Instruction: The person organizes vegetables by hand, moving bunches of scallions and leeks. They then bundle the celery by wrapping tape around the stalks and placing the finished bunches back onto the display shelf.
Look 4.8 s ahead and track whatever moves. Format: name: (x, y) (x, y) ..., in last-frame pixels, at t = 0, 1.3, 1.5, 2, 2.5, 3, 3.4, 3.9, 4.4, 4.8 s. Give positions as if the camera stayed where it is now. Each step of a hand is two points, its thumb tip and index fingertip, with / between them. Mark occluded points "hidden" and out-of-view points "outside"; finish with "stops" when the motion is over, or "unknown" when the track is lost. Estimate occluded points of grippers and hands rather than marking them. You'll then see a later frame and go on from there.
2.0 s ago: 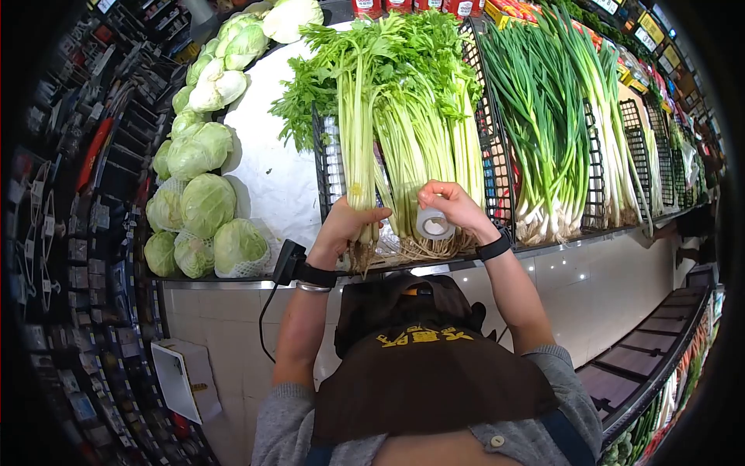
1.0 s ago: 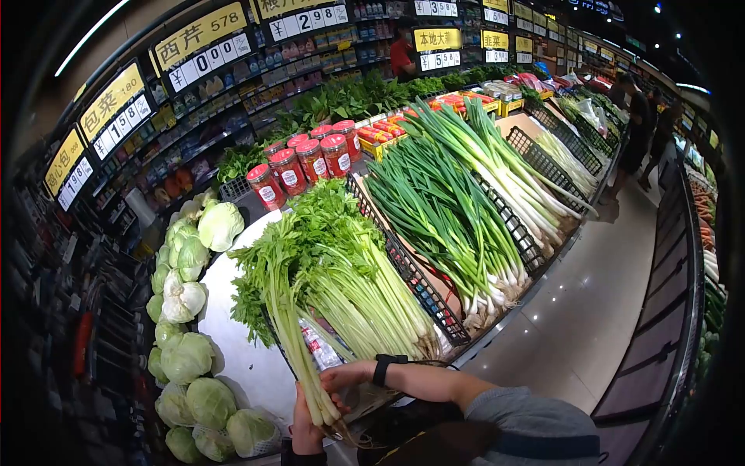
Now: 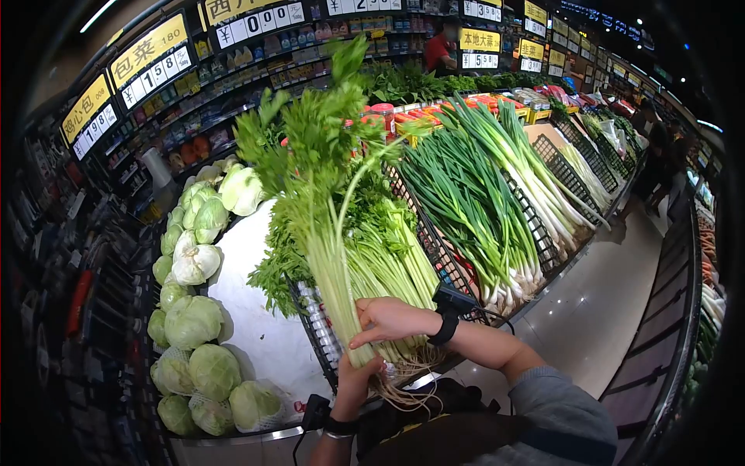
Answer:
celery bunch: (327, 250) (351, 273) (354, 287) (310, 312) (326, 299) (321, 305) (298, 305) (345, 305) (358, 320) (380, 329)
roll of clear tape: hidden (421, 353) (408, 361) (395, 383) (398, 371) (393, 368) (367, 367) (409, 358) (388, 348) (399, 359)
left hand: (378, 361)/(374, 355) (379, 362)/(393, 361) (372, 374)/(402, 373) (372, 398)/(368, 391) (364, 387)/(374, 384) (369, 369)/(364, 360) (349, 375)/(340, 348) (374, 371)/(358, 345) (386, 357)/(349, 329) (391, 350)/(366, 343)
right hand: (357, 345)/(370, 334) (393, 344)/(387, 348) (380, 353)/(373, 359) (365, 383)/(360, 377) (368, 366)/(367, 373) (369, 363)/(368, 364) (340, 352)/(343, 350) (388, 344)/(371, 342) (358, 338)/(363, 340) (373, 338)/(375, 350)

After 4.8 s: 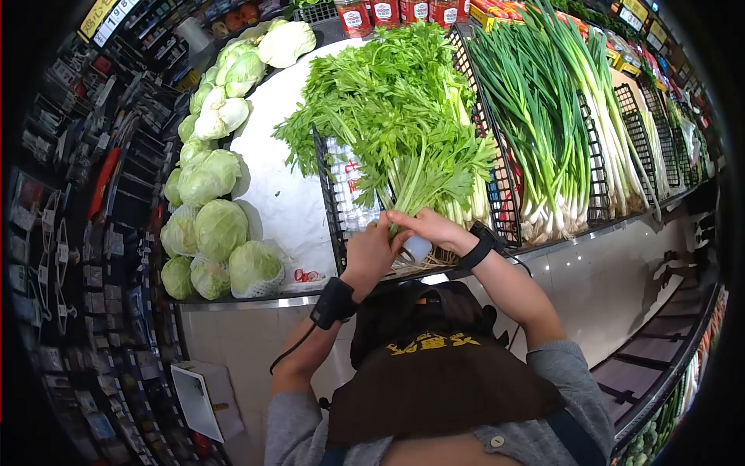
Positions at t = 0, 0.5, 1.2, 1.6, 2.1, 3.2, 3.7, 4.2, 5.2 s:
celery bunch: (404, 207) (405, 231) (385, 206) (394, 214) (371, 202) (314, 101) (360, 155) stops
roll of clear tape: (416, 247) (416, 265) (410, 229) (418, 257) (399, 250) (462, 194) (478, 213) (484, 218) (464, 202)
left hand: (409, 235)/(384, 218) (380, 228)/(401, 257) (398, 259)/(392, 249) (392, 262)/(392, 258) (352, 252)/(360, 266) (314, 66)/(342, 83) (417, 214)/(379, 201) (422, 203)/(382, 203) (405, 200)/(403, 196)
right hand: (392, 213)/(392, 229) (405, 236)/(382, 228) (396, 236)/(394, 227) (396, 244)/(386, 233) (375, 234)/(366, 222) (454, 168)/(453, 178) (474, 189)/(473, 200) (477, 194)/(477, 204) (434, 214)/(437, 209)

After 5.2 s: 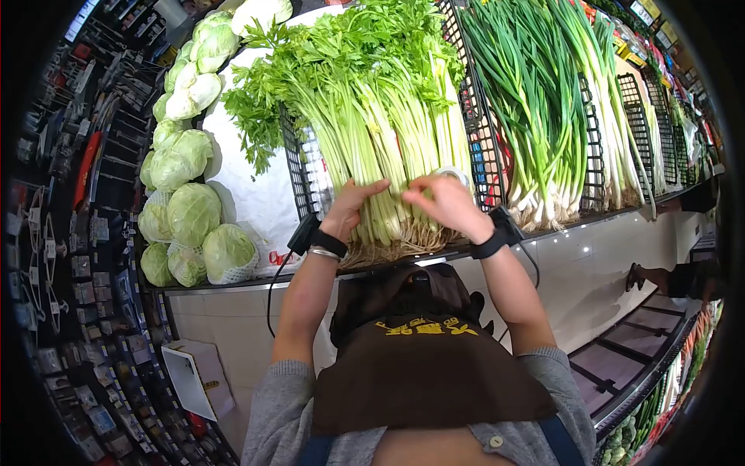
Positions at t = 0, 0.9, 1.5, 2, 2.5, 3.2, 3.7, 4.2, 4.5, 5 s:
celery bunch: (364, 146) (246, 104) (351, 57) (358, 116) (286, 50) (340, 124) (308, 110) (348, 118) (358, 126) (339, 142)
left hand: (381, 183)/(379, 177) (231, 107)/(266, 105) (370, 88)/(380, 93) (375, 168)/(376, 155) (310, 68)/(329, 57) (370, 184)/(371, 176) (360, 223)/(358, 210) (370, 220)/(379, 209) (380, 224)/(376, 213) (366, 214)/(369, 206)
right hand: (411, 201)/(415, 194) (389, 173)/(389, 159) (391, 152)/(384, 157) (388, 207)/(396, 202) (391, 208)/(395, 208) (356, 223)/(365, 209) (316, 155)/(310, 134) (323, 143)/(328, 131) (334, 138)/(337, 135) (405, 132)/(410, 119)

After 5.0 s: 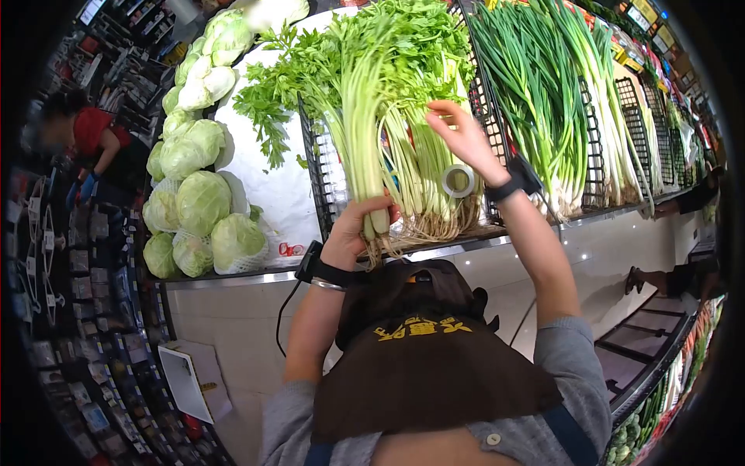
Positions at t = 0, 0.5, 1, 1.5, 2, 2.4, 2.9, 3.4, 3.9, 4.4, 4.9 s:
celery bunch: (362, 128) (385, 131) (362, 134) (372, 126) (368, 119) (382, 107) (383, 110) (377, 110) (352, 124) (345, 141) (387, 139)
roll of clear tape: (459, 181) (459, 181) (456, 180) (443, 188) (433, 201) (406, 204) (390, 200) (390, 208) (386, 217) (389, 220) (421, 232)
left hand: (387, 197)/(389, 191) (400, 164)/(420, 169) (390, 194)/(389, 187) (406, 200)/(406, 190) (399, 194)/(394, 189) (367, 197)/(354, 189) (351, 194)/(309, 154) (360, 198)/(352, 175) (334, 191)/(365, 195) (374, 226)/(374, 228) (380, 241)/(399, 251)
right hand: (426, 120)/(429, 109) (423, 234)/(412, 205) (465, 192)/(455, 175) (459, 185)/(445, 160) (425, 209)/(427, 199) (378, 188)/(386, 197) (350, 177)/(377, 189) (370, 204)/(370, 187) (366, 193)/(356, 199) (364, 210)/(369, 211) (399, 218)/(388, 219)

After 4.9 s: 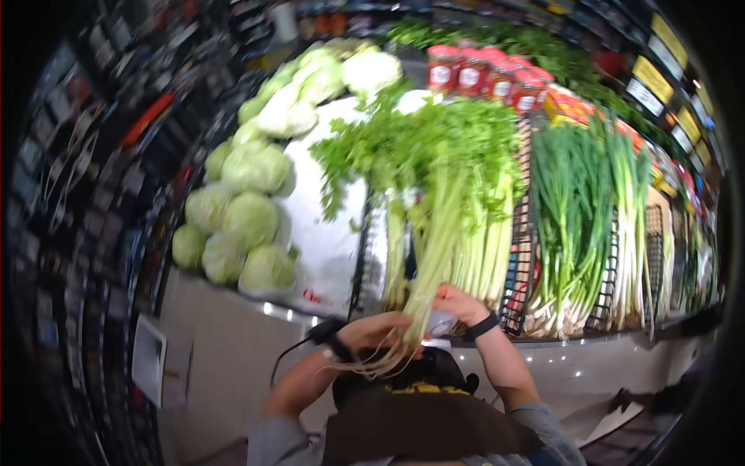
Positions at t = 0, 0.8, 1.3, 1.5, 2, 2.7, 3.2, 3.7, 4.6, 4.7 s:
celery bunch: (440, 239) (445, 216) (448, 224) (453, 214) (420, 222) (425, 263) (451, 271) (447, 276) (450, 265) (448, 241)
roll of clear tape: (440, 322) (435, 324) (433, 327) (427, 329) (427, 320) (427, 309) (445, 317) (417, 323) hidden hidden
left hand: (407, 321)/(418, 333) (375, 308)/(391, 310) (395, 331)/(406, 334) (366, 316)/(393, 313) (404, 305)/(401, 281) (408, 311)/(400, 271) (438, 293)/(429, 266) (408, 302)/(416, 302) (409, 313)/(410, 297) (403, 310)/(407, 299)
right hand: (426, 305)/(415, 303) (412, 297)/(407, 307) (406, 308)/(412, 314) (405, 302)/(400, 318) (408, 300)/(403, 302) (417, 273)/(409, 272) (433, 286)/(424, 302) (409, 308)/(406, 310) (424, 310)/(433, 304) (425, 296)/(426, 285)

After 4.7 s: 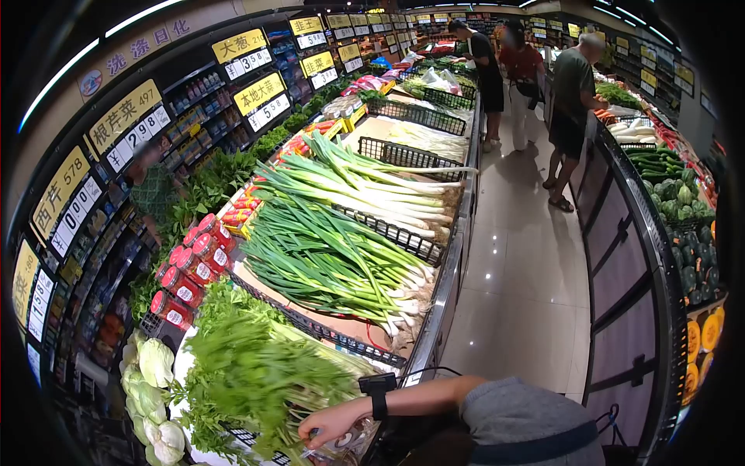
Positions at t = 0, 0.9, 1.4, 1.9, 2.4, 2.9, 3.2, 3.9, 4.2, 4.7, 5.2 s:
celery bunch: (274, 419) (280, 435) (295, 437) (196, 458) (260, 428) stops
celery bunch: hidden hidden hidden hidden (281, 400) (286, 383) (285, 388) (170, 362) (286, 388) (292, 399) (291, 396)
roll of clear tape: hidden (337, 460) (331, 415) (328, 370) (342, 354) (351, 373) hidden hidden hidden (349, 379) (349, 379)
left hand: outside/(319, 458) outside (321, 448)/(313, 442) (177, 445)/(205, 449) (284, 422)/(264, 423) (309, 383)/(303, 398) (306, 389)/(306, 390) (143, 333)/(145, 328) (295, 391)/(293, 385) (304, 403)/(303, 393) (302, 403)/(302, 394)
right hand: (314, 450)/(312, 441) outside/(318, 464) (312, 447)/(315, 441) (306, 363)/(311, 362) (331, 351)/(333, 348) (344, 373)/(342, 369) (346, 373)/(344, 369) (345, 377)/(339, 376) (354, 388)/(345, 387) (353, 429)/(354, 422) (358, 424)/(362, 418)

